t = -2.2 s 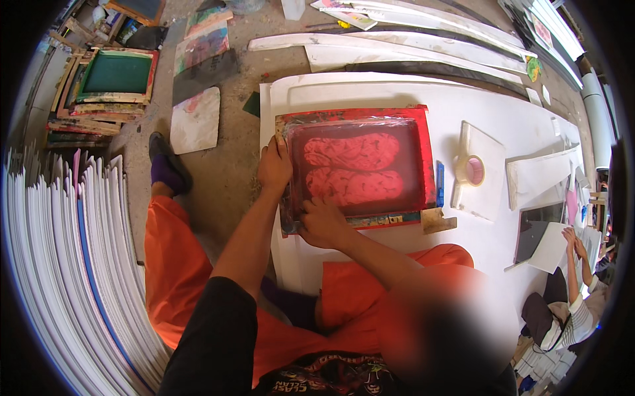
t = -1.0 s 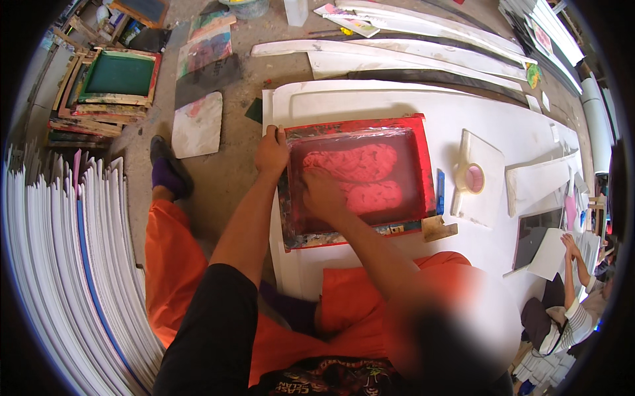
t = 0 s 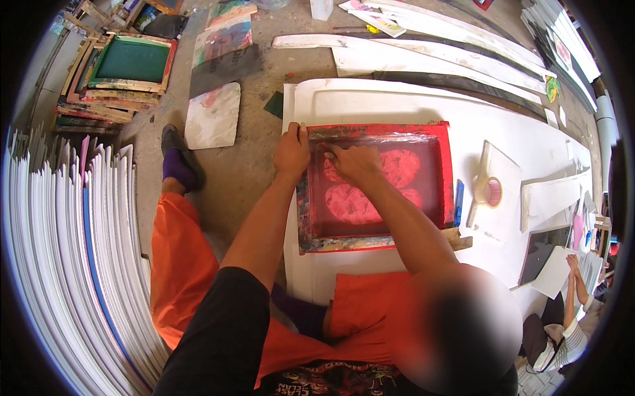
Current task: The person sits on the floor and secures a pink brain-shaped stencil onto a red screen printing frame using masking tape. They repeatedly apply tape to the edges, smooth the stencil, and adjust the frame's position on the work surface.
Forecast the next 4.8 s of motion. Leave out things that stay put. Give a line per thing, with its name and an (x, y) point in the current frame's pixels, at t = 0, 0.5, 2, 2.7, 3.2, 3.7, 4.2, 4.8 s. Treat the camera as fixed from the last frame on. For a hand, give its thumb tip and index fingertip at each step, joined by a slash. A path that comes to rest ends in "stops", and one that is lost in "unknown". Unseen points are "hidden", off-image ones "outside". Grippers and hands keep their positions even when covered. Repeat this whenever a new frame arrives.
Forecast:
red screen printing frame with pink stencil: (375, 186) (372, 183) (370, 155) (370, 149) (384, 166) (398, 175) stops
roll of clear tape: (488, 191) (488, 191) (492, 192) (487, 188) (477, 179) (424, 222) (393, 210) (382, 210)
left hand: (304, 126)/(299, 130) (297, 181)/(292, 170) (301, 171)/(288, 168) (299, 164)/(284, 163) (323, 187)/(303, 178) (373, 172)/(366, 142) (372, 188)/(372, 164) (364, 179)/(359, 173)
right hand: (327, 155)/(330, 146) (307, 198)/(314, 173) (463, 191)/(465, 185) (468, 191)/(474, 189) (470, 184)/(471, 180) (425, 188)/(416, 208) (388, 187)/(385, 189) (379, 195)/(387, 179)

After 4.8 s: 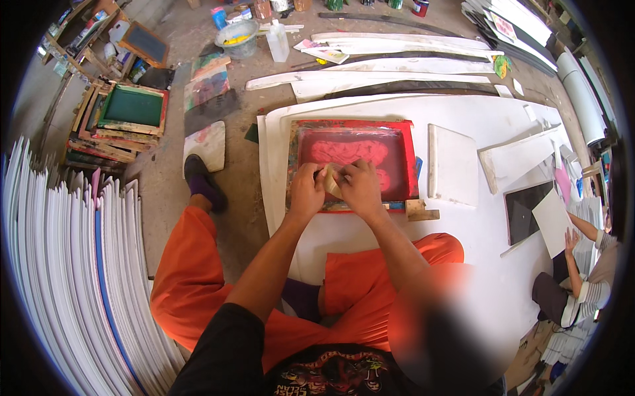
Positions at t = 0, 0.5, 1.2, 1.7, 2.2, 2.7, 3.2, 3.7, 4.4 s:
roll of clear tape: (332, 180) (344, 182) (353, 184) (350, 181) (378, 182) (402, 181) (419, 182) (425, 179) (429, 186)
strip of clear tape: hidden hidden (325, 186) (324, 181) (324, 179) (339, 182) (351, 189) (353, 185) (357, 191)
left hand: (324, 170)/(320, 167) (322, 169)/(316, 173) (311, 173)/(312, 179) (315, 172)/(298, 155) (282, 167)/(269, 158) (283, 178)/(270, 165) (288, 186)/(286, 186) (291, 183)/(288, 186) (293, 185)/(288, 187)
right hand: (337, 179)/(342, 167) (346, 198)/(344, 172) (352, 200)/(349, 177) (351, 196)/(347, 174) (381, 197)/(376, 173) (397, 199)/(398, 176) (414, 201)/(415, 176) (422, 199)/(423, 173) (420, 203)/(422, 183)

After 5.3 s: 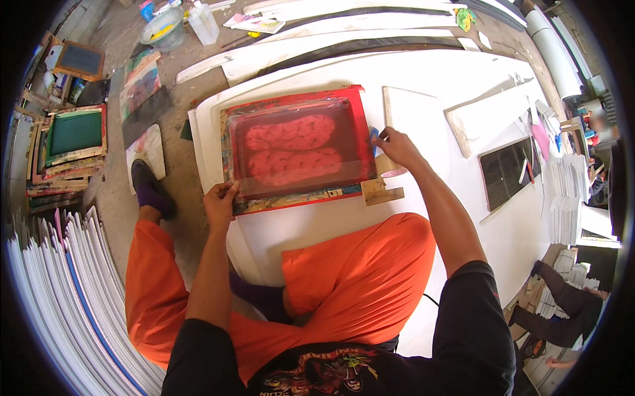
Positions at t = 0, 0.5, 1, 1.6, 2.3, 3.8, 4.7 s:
roll of clear tape: (391, 164) (391, 164) (391, 164) (391, 164) (391, 164) (409, 136) (413, 135)
blue utility knife: (375, 140) (373, 140) (390, 112) (377, 165) (372, 164) hidden (429, 156)
strip of clear tape: (307, 176) (305, 176) (305, 176) (303, 175) (302, 175) (248, 175) (263, 132)
left hand: (236, 184)/(232, 186) (233, 185)/(231, 186) (234, 183)/(232, 184) (233, 180)/(231, 182) (233, 180)/(230, 182) (225, 168)/(222, 168) (211, 115)/(211, 120)
right hand: (373, 145)/(382, 140) (373, 144)/(378, 139) (392, 106)/(396, 105) (382, 169)/(378, 160) (377, 178)/(377, 171) (397, 140)/(410, 127) (322, 150)/(318, 139)

